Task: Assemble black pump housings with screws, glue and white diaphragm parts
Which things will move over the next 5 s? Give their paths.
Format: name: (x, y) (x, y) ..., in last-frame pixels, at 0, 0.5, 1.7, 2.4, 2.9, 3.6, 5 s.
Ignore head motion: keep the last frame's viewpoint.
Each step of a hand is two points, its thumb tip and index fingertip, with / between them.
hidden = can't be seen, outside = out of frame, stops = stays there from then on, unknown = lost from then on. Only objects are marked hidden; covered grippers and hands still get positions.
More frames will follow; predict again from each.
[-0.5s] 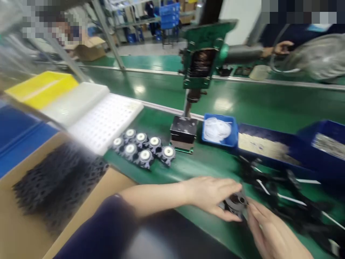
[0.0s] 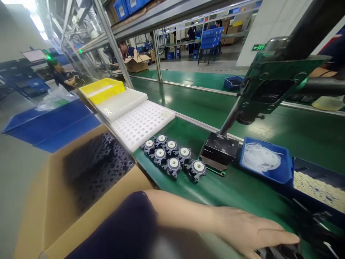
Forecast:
black pump housing with nozzle cover: (280, 253) (280, 256) (281, 254) (282, 249) (263, 242) (278, 247) (279, 251)
left hand: outside/(299, 239) outside/(297, 244) outside/(290, 228) outside/(281, 211) outside/(274, 206) outside/(279, 211) outside/(292, 244)

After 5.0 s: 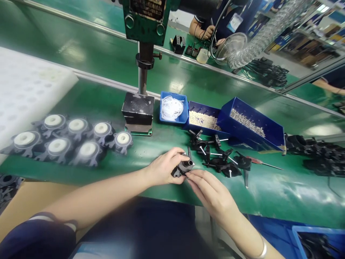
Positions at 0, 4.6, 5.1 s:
left hand: (183, 177)/(189, 160) outside outside

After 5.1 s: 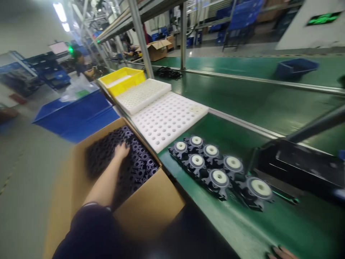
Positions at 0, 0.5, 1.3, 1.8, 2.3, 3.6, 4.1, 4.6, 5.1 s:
black housing base with white diaphragm: (259, 191) (259, 191) (259, 201) (272, 215) outside outside outside outside outside
left hand: (130, 146)/(126, 143) (162, 146)/(160, 129) (213, 179)/(225, 154) (226, 194)/(240, 167) (225, 196)/(246, 175) outside outside outside outside

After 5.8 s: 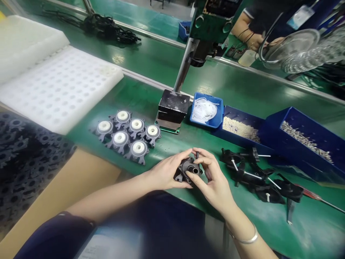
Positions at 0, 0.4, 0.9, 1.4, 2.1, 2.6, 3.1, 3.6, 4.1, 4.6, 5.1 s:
black housing base with white diaphragm: (184, 175) (184, 173) (187, 178) (192, 177) (194, 176) (195, 176) (194, 176) (193, 176) (195, 178) (187, 174) (192, 174)
black pump cover with nozzle: (191, 168) (193, 167) (190, 171) (194, 171) (197, 170) (198, 170) (198, 170) (197, 170) (199, 171) (189, 166) (196, 169)
left hand: (192, 190)/(192, 151) (191, 188)/(193, 165) (188, 186)/(197, 166) (187, 181)/(200, 168) (194, 185)/(203, 168) (195, 186)/(201, 168) (195, 186)/(200, 167) (195, 186)/(201, 166) (195, 187)/(202, 166) (191, 187)/(192, 146) (193, 184)/(195, 148)
right hand: (191, 173)/(193, 165) (189, 170)/(195, 172) (246, 171)/(241, 162) (291, 133)/(296, 137) (251, 154)/(249, 154) (206, 160)/(204, 161) (204, 163)/(198, 158) (220, 161)/(210, 153) (225, 172)/(223, 167) (190, 169)/(186, 169) (317, 125)/(310, 129)

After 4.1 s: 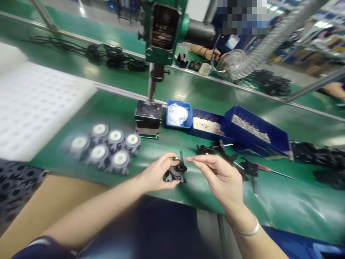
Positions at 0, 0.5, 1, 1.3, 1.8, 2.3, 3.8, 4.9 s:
black housing base with white diaphragm: (176, 175) (168, 173) (173, 172) stops
black pump cover with nozzle: (178, 168) (170, 166) (175, 167) stops
left hand: (177, 184)/(180, 163) (174, 185)/(169, 146) (175, 182)/(171, 148) (174, 182)/(174, 152) (175, 182)/(178, 153) (176, 182)/(176, 153) (176, 181)/(174, 150) (174, 180)/(177, 153)
right hand: (194, 164)/(193, 159) (169, 168)/(166, 168) (246, 117)/(245, 120) (238, 124)/(247, 129) (213, 147)/(214, 147) (189, 169)/(184, 169) (253, 118)/(254, 119) (181, 181)/(176, 174)

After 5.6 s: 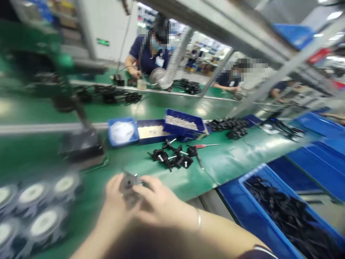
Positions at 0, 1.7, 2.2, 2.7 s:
left hand: (138, 193)/(129, 175) (158, 209)/(153, 182) outside/(32, 251) outside

